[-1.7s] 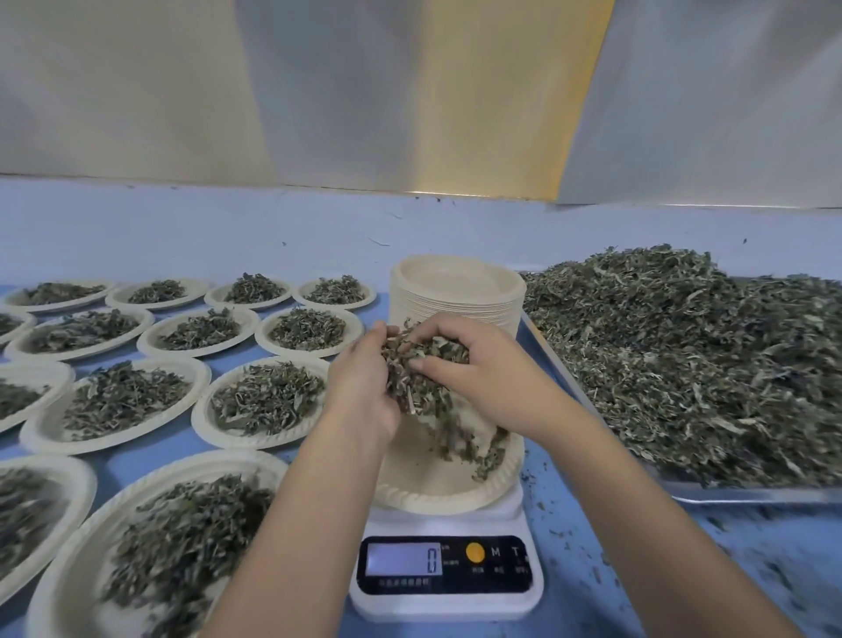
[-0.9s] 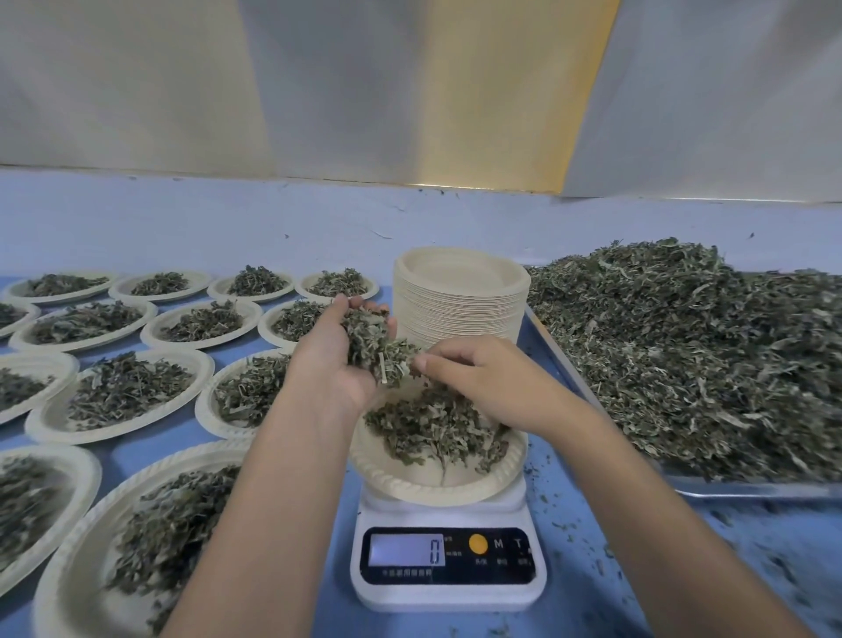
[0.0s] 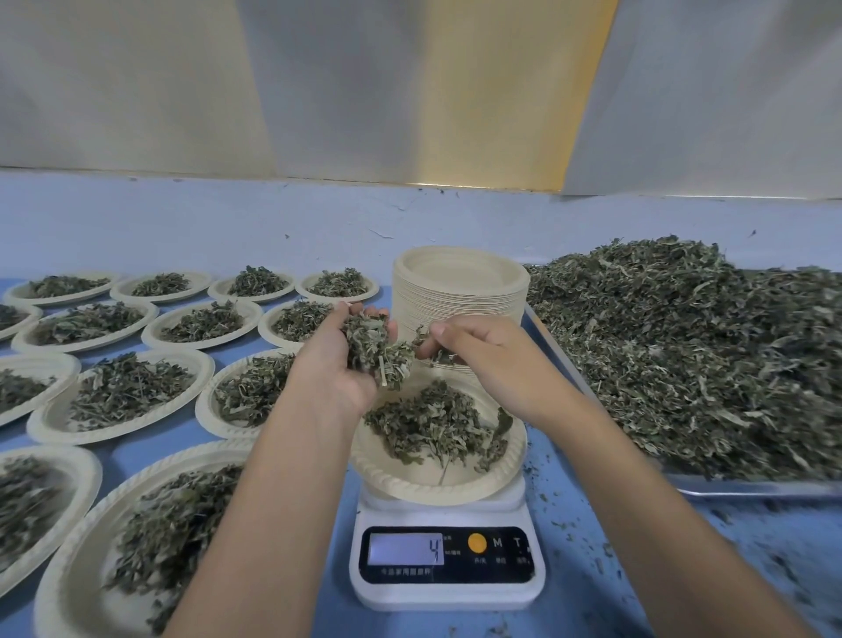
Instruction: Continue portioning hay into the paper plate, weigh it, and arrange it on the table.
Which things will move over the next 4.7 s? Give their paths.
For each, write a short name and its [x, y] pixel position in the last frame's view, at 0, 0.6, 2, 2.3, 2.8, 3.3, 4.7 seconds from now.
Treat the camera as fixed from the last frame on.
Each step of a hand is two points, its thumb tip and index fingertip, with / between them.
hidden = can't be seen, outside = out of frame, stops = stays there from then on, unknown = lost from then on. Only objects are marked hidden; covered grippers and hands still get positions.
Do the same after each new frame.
handful of dried green hay: [375, 349] [400, 346] [365, 340] [366, 340] [372, 340] [416, 335] [409, 340]
left hand: [348, 300]/[365, 306] [364, 302]/[388, 311] [340, 308]/[356, 310] [345, 311]/[359, 310] [354, 310]/[369, 309] [403, 299]/[425, 304] [392, 298]/[421, 302]
right hand: [430, 324]/[415, 358] [384, 367]/[384, 320] [430, 324]/[428, 349] [434, 328]/[427, 328] [443, 312]/[425, 315] [402, 347]/[410, 321] [426, 326]/[434, 329]

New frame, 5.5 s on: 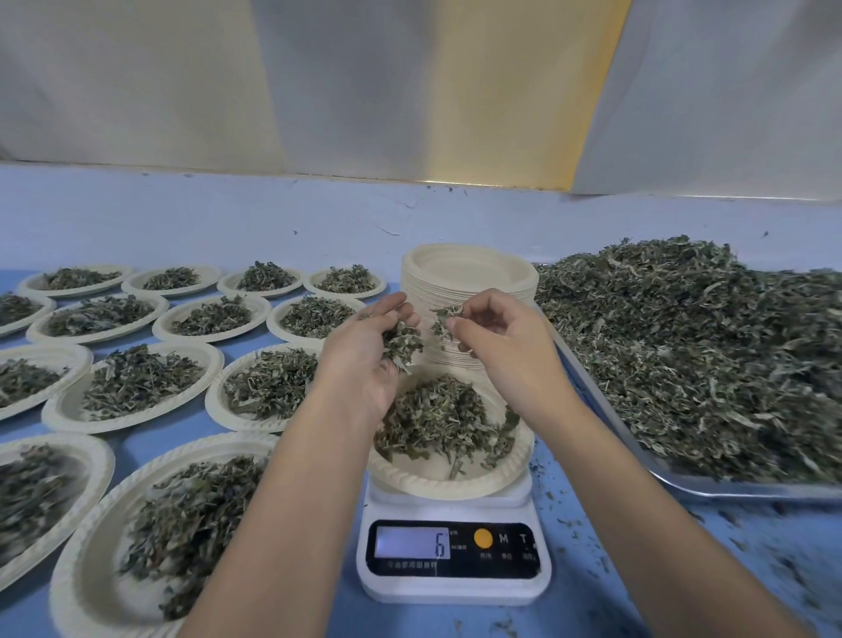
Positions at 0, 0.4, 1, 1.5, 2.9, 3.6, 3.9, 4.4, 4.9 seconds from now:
handful of dried green hay: [401, 343] [400, 340] [424, 343] [418, 344] hidden hidden hidden hidden hidden
left hand: [395, 317]/[410, 298] [393, 312]/[406, 292] [422, 317]/[434, 296] [416, 314]/[427, 295] [705, 331]/[662, 329] [657, 343]/[659, 327] [598, 329]/[621, 309] [416, 313]/[439, 292] [364, 363]/[386, 345]
right hand: [444, 318]/[455, 325] [455, 327]/[449, 341] [437, 321]/[433, 310] [446, 313]/[439, 299] [682, 348]/[661, 351] [665, 360]/[655, 339] [620, 349]/[611, 327] [525, 339]/[503, 329] [508, 364]/[483, 350]

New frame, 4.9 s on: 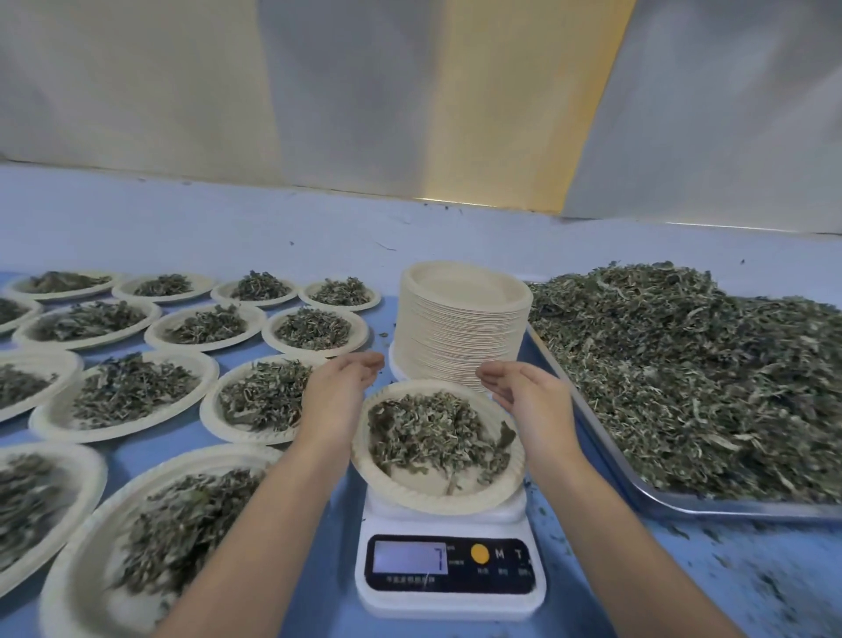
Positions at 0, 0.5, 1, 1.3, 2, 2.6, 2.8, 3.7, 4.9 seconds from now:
beige paper plate with hay: [438, 446] [428, 428] [316, 362] [261, 315] [290, 284] [272, 293] stops
left hand: [363, 377]/[385, 359] [370, 380]/[372, 356] [262, 337]/[270, 311] [195, 298]/[197, 276] [162, 283]/[183, 278] [156, 281]/[189, 279] [158, 284]/[190, 279] [284, 275]/[312, 270] [383, 309]/[411, 302]
right hand: [503, 381]/[479, 367] [490, 373]/[471, 355] [389, 322]/[378, 302] [321, 318]/[316, 325] [318, 292]/[333, 292] [296, 298]/[311, 293] [304, 294]/[316, 293] [335, 281]/[315, 273] [471, 306]/[453, 290]

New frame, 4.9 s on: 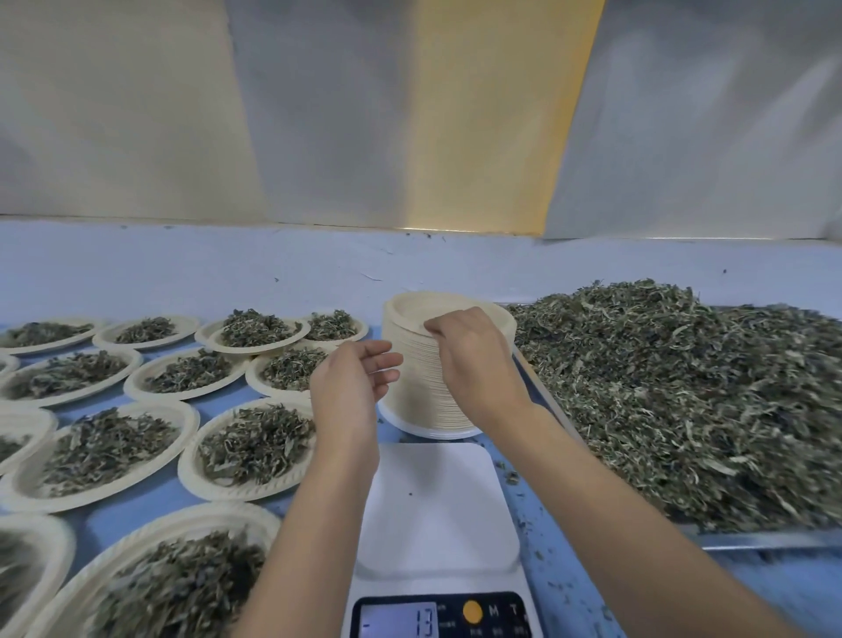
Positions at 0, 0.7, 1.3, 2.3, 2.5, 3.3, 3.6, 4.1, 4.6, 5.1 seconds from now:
beige paper plate: [447, 314] [417, 320] [451, 435] [428, 499] stops
handful of dried green hay: hidden hidden hidden hidden hidden [607, 410] [605, 414] [618, 414] [594, 361] [421, 413]
left hand: [362, 351]/[389, 343] [356, 342]/[364, 361] [367, 410]/[353, 436] [348, 443]/[330, 463] [359, 393]/[349, 417] [557, 390]/[560, 400] [558, 398]/[563, 409] [553, 393]/[588, 404] [502, 383]/[516, 380] [375, 345]/[410, 371]
right hand: [452, 341]/[434, 325] [419, 352]/[404, 330] [508, 364]/[512, 374] [498, 424]/[509, 447] [531, 403]/[531, 421] [577, 414]/[588, 398] [578, 421]/[589, 416] [642, 383]/[631, 391] [617, 312]/[598, 316] [426, 363]/[420, 383]

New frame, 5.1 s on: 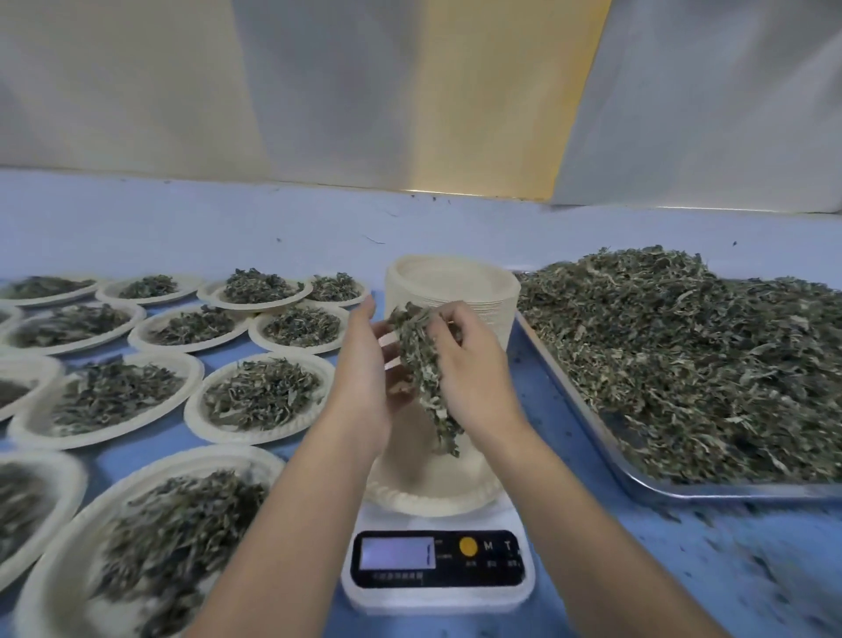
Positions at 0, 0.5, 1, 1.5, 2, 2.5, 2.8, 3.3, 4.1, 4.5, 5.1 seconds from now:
handful of dried green hay: [424, 362] [417, 378] [416, 378] [369, 349] [365, 350] [370, 350] [373, 352] [369, 355] [360, 355] stops
left hand: [379, 296]/[414, 322] [401, 324]/[420, 327] [390, 322]/[394, 327] [353, 310]/[360, 321] [347, 310]/[356, 321] [351, 311]/[365, 321] [357, 313]/[368, 325] [352, 315]/[363, 325] [345, 318]/[356, 327] stops
right hand: [430, 315]/[423, 333] [408, 322]/[403, 310] [421, 319]/[429, 329] [423, 342]/[411, 360] [433, 360]/[407, 336] [434, 337]/[427, 308] [443, 327]/[441, 298] [447, 318]/[441, 288] [416, 353]/[413, 307] [420, 342]/[408, 317] [426, 334]/[408, 315]

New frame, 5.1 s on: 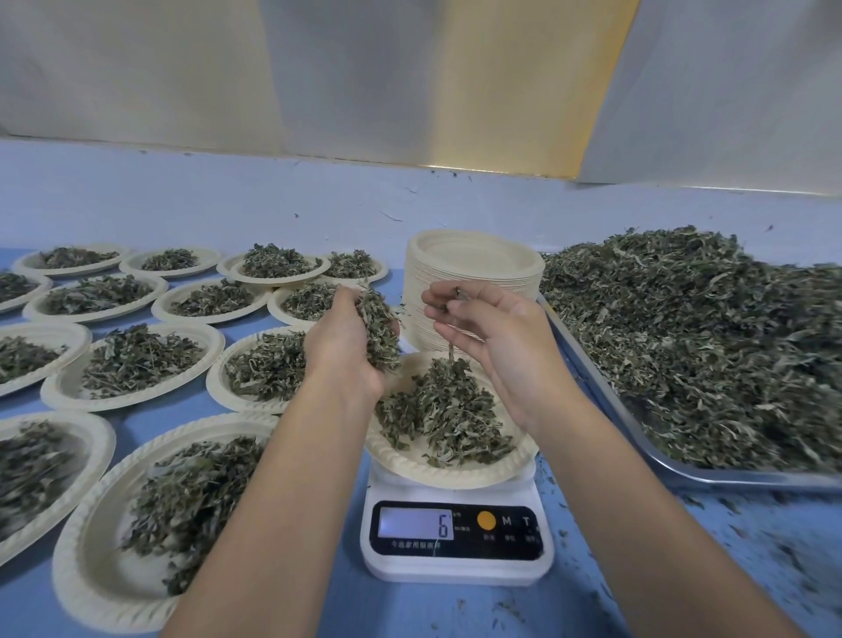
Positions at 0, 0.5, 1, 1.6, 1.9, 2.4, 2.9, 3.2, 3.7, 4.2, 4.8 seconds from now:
handful of dried green hay: [379, 329] [379, 329] [382, 330] [389, 330] [412, 326] [420, 320] [396, 324] [383, 322] [384, 327] [386, 328] [480, 302]
left hand: [361, 291]/[374, 303] [363, 295]/[375, 303] [365, 293]/[377, 302] [374, 287]/[390, 296] [398, 280]/[416, 277] [397, 269]/[418, 296] [375, 271]/[401, 288] [362, 273]/[386, 287] [360, 276]/[385, 289] [362, 278]/[386, 290] [452, 271]/[470, 269]
right hand: [448, 308]/[431, 288] [449, 313]/[427, 288] [438, 323]/[426, 291] [421, 319]/[424, 289] [404, 318]/[407, 280] [432, 313]/[441, 297] [438, 333]/[423, 327] [446, 323]/[429, 315] [442, 315]/[429, 305] [442, 319]/[426, 309] [502, 297]/[505, 273]

